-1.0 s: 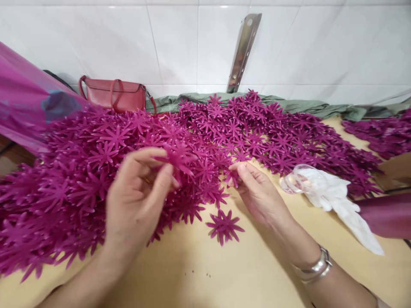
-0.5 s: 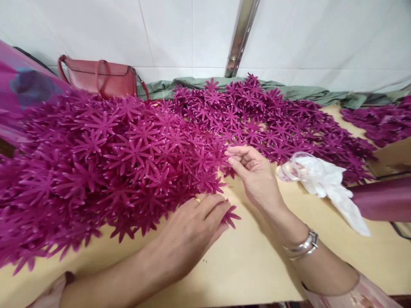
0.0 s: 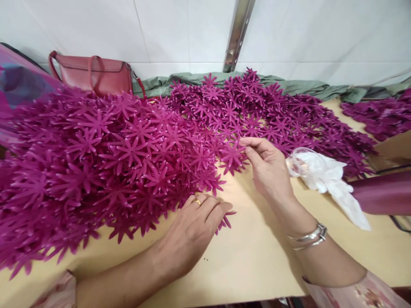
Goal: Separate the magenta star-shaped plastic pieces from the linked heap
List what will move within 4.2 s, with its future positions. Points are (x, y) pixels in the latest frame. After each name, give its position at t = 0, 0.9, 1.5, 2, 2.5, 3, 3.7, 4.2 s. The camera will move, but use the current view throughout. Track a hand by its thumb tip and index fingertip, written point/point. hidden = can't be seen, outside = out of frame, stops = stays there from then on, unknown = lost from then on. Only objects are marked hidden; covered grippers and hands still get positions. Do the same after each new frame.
magenta star-shaped plastic piece: (223, 219) (204, 200) (187, 186) hidden hidden hidden hidden hidden
magenta star-shaped plastic piece: (233, 157) (233, 166) (233, 166) (233, 166) (233, 166) (233, 166) hidden hidden
magenta star-shaped plastic piece: hidden (233, 139) (227, 145) (268, 181) (268, 181) (257, 171) hidden hidden
left hand: (215, 218)/(231, 208) (206, 183)/(201, 189) (186, 175)/(182, 156) (219, 218)/(233, 211) (230, 229)/(243, 221) (229, 229)/(241, 221) (220, 211)/(219, 188) (197, 175)/(182, 155)
right hand: (246, 146)/(241, 141) (236, 150)/(234, 143) (241, 150)/(237, 156) (304, 141)/(298, 137) (299, 168)/(290, 163) (255, 176)/(246, 157) (194, 177)/(197, 165) (241, 139)/(236, 136)

